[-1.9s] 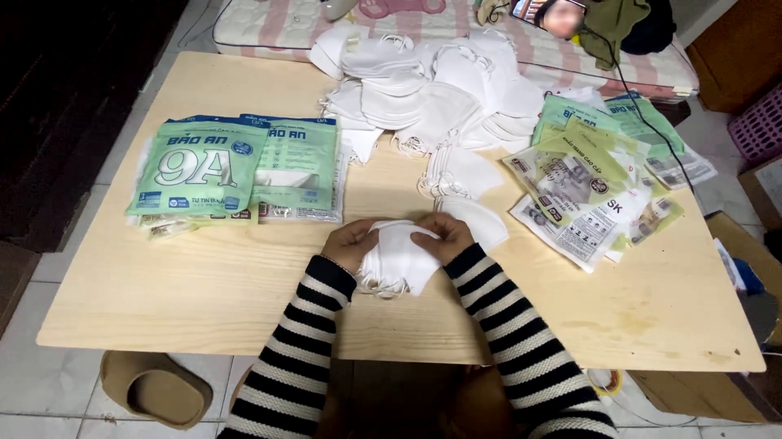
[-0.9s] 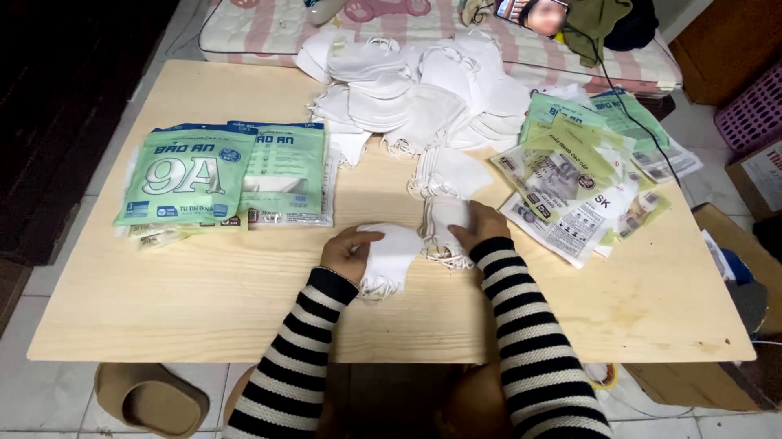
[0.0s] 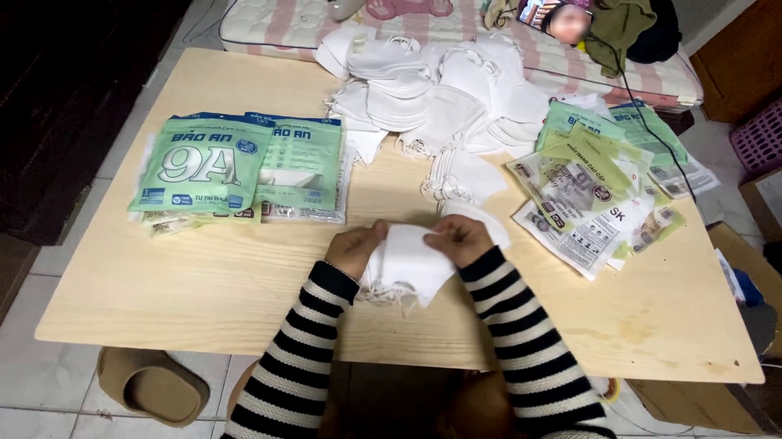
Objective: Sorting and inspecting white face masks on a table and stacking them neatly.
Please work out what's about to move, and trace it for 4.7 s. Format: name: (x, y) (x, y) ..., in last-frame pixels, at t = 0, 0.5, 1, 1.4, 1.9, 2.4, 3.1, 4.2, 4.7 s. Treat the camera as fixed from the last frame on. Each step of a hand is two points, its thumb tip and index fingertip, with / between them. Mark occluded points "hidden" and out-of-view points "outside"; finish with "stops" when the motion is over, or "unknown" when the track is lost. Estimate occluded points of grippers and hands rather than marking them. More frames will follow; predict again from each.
white face mask: (481, 219) (481, 219) (455, 227) (455, 226) (429, 242) (409, 260) hidden hidden hidden
white face mask: hidden hidden hidden hidden hidden (480, 222) (458, 228) (405, 264) hidden
left hand: (389, 223)/(391, 232) (376, 235)/(377, 235) (381, 235)/(380, 232) (377, 230)/(381, 224) (376, 221)/(383, 217) (392, 233)/(402, 233) (379, 232)/(380, 227) (385, 230)/(394, 228) (375, 229)/(381, 224)
right hand: (426, 240)/(432, 230) (459, 224)/(475, 206) (461, 234)/(477, 208) (463, 231)/(477, 213) (460, 216)/(466, 207) (419, 237)/(422, 230) (463, 232)/(475, 210) (411, 242)/(415, 238) (461, 216)/(462, 209)

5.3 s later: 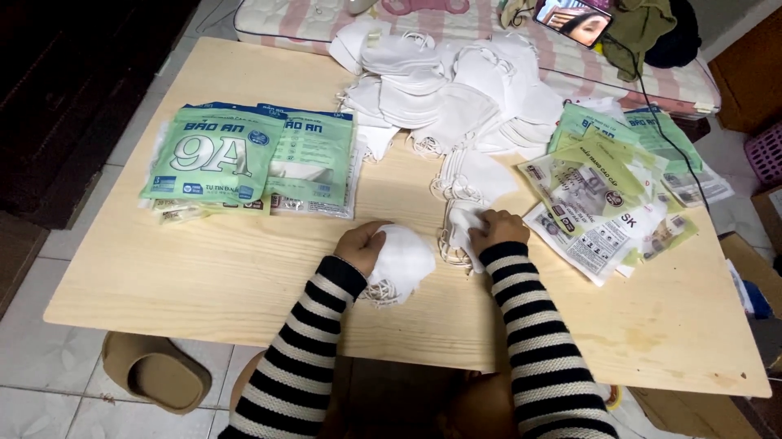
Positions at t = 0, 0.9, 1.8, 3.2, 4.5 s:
white face mask: (466, 228) (406, 258) hidden hidden hidden
white face mask: hidden (486, 225) (469, 224) (428, 249) hidden
white face mask: hidden hidden hidden (493, 219) (469, 225)
right hand: (473, 231)/(483, 218) (417, 243)/(424, 242) (471, 229)/(499, 201) (438, 230)/(442, 221) (476, 231)/(496, 205)

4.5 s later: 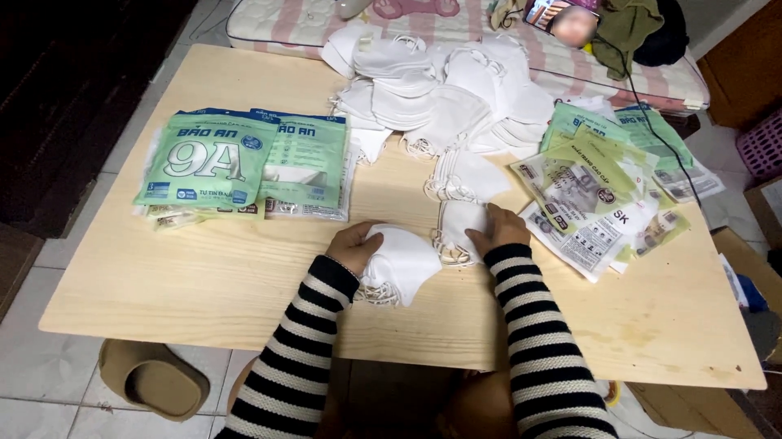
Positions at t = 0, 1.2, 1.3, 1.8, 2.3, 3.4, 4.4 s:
white face mask: (463, 226) (459, 224) (456, 224) (416, 257) (412, 259) (409, 262) hidden
left hand: (382, 234)/(384, 223) (379, 229)/(381, 221) (376, 227)/(379, 219) (380, 222)/(385, 217) (383, 223)/(390, 225) (384, 227)/(387, 225) (386, 244)/(398, 231)
right hand: (470, 231)/(489, 205) (477, 209)/(483, 206) (477, 208)/(483, 203) (427, 236)/(432, 225) (419, 238)/(424, 229) (417, 236)/(423, 232) (431, 226)/(432, 221)

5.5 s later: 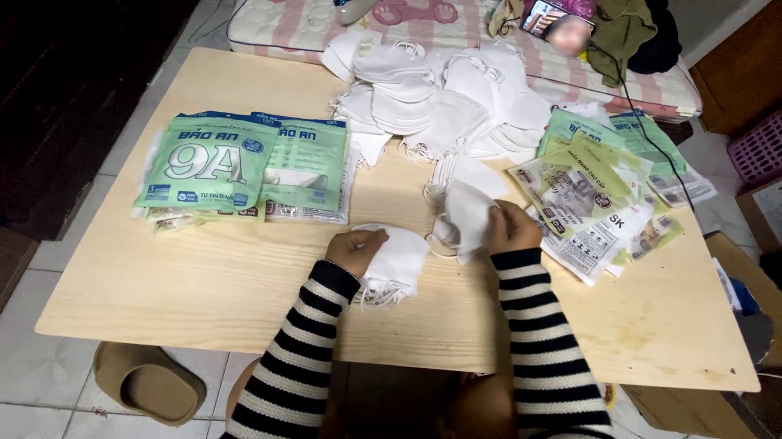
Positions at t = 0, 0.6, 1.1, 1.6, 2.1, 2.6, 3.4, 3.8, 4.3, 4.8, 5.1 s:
small stack of white face masks: (469, 176) (469, 176) (469, 176) (469, 176) (469, 176) (466, 178) (474, 224) stops
white face mask: (468, 218) (409, 255) hidden hidden hidden hidden hidden hidden hidden hidden hidden
white face mask: hidden (461, 213) (456, 227) (454, 229) (410, 261) hidden hidden hidden hidden hidden hidden
white face mask: hidden hidden hidden hidden hidden hidden hidden (473, 230) (475, 233) (423, 270) (415, 272)
left hand: (384, 233)/(384, 235) (389, 237)/(386, 236) (384, 246)/(374, 239) (382, 227)/(383, 220) (390, 233)/(399, 243) (352, 215)/(357, 212) (361, 221)/(366, 220) (377, 231)/(382, 229) (375, 233)/(382, 231) (390, 238)/(396, 237) (390, 237)/(401, 243)
right hand: (494, 209)/(492, 203) (445, 226)/(441, 219) (464, 230)/(479, 209) (477, 208)/(482, 201) (420, 236)/(423, 232) (452, 204)/(464, 185) (491, 223)/(486, 214) (471, 234)/(492, 217) (492, 221)/(496, 216) (427, 249)/(432, 239) (417, 248)/(422, 240)

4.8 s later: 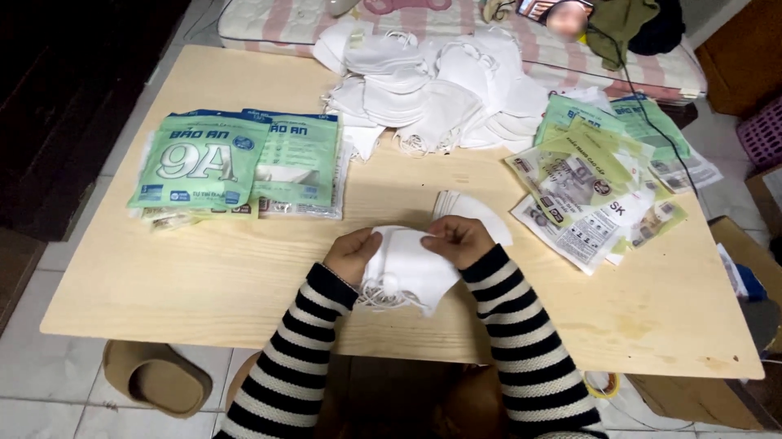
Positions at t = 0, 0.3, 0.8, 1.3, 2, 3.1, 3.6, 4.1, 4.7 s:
white face mask: (483, 218) (483, 218) (483, 218) (463, 220) (405, 255) hidden hidden hidden hidden
right hand: (422, 244)/(427, 234) (412, 243)/(417, 235) (456, 216)/(459, 208) (469, 230)/(495, 201) (423, 236)/(426, 231) (467, 231)/(494, 201) (467, 229)/(491, 207) (488, 210)/(494, 206) (494, 209)/(501, 205)

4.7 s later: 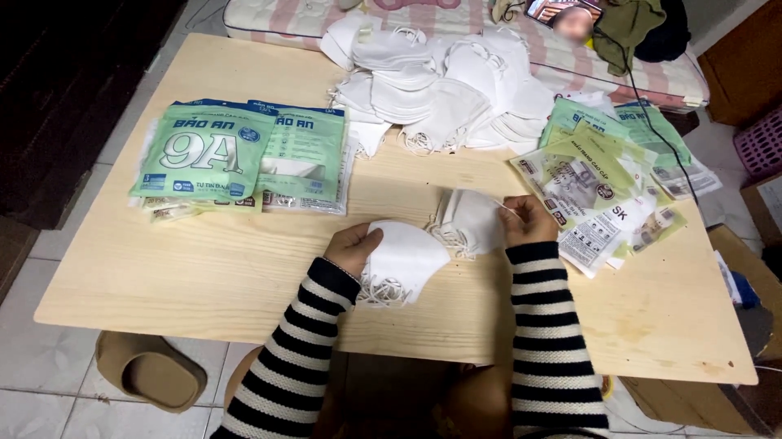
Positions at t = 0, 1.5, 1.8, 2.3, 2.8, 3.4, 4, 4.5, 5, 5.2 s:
small stack of white face masks: (459, 221) (459, 221) (474, 218) (488, 222) (424, 242) hidden hidden hidden hidden hidden
white face mask: (478, 221) (431, 251) hidden hidden hidden hidden hidden hidden hidden hidden
white face mask: hidden hidden hidden hidden (482, 214) (482, 214) (482, 214) (471, 217) (428, 246) (412, 250)
left hand: (386, 228)/(390, 227) (388, 230)/(393, 221) (386, 230)/(389, 223) (380, 235)/(382, 230) (378, 220)/(383, 217) (382, 224)/(385, 222) (389, 232)/(388, 226) (378, 241)/(389, 228) (375, 208)/(381, 231) (384, 223)/(385, 226)
right hand: (498, 209)/(506, 205) (475, 226)/(502, 202) (487, 214)/(492, 203) (491, 206)/(501, 192) (429, 229)/(437, 218) (440, 225)/(444, 219) (479, 215)/(488, 204) (483, 213)/(491, 204) (438, 226)/(444, 215) (425, 233)/(432, 227)

